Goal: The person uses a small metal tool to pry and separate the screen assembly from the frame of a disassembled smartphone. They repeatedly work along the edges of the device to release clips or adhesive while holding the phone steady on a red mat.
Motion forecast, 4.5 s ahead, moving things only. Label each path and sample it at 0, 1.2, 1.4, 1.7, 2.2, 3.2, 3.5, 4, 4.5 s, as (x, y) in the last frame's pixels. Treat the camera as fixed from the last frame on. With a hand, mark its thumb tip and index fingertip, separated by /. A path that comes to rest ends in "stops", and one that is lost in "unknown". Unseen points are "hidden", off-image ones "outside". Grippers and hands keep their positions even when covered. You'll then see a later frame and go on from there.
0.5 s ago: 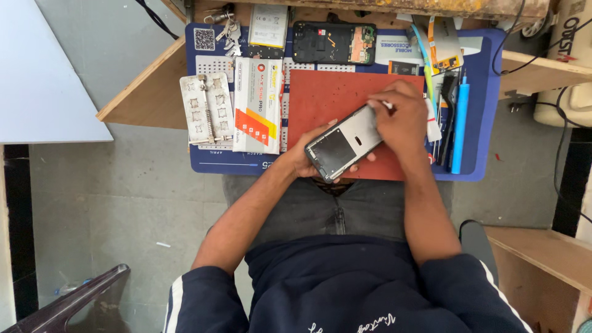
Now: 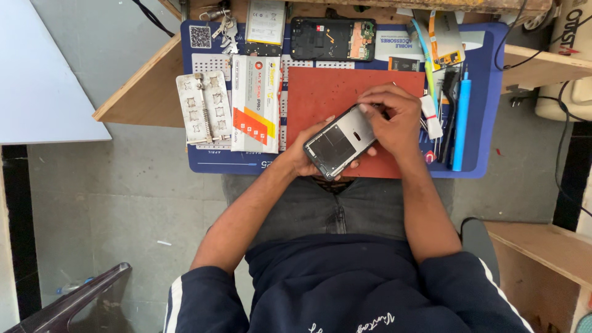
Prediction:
right hand: (364, 105)/(361, 97) (355, 113)/(355, 107) (352, 115)/(353, 109) (354, 112)/(356, 108) (349, 117)/(352, 114) (359, 109)/(351, 100) (356, 106)/(354, 99) stops

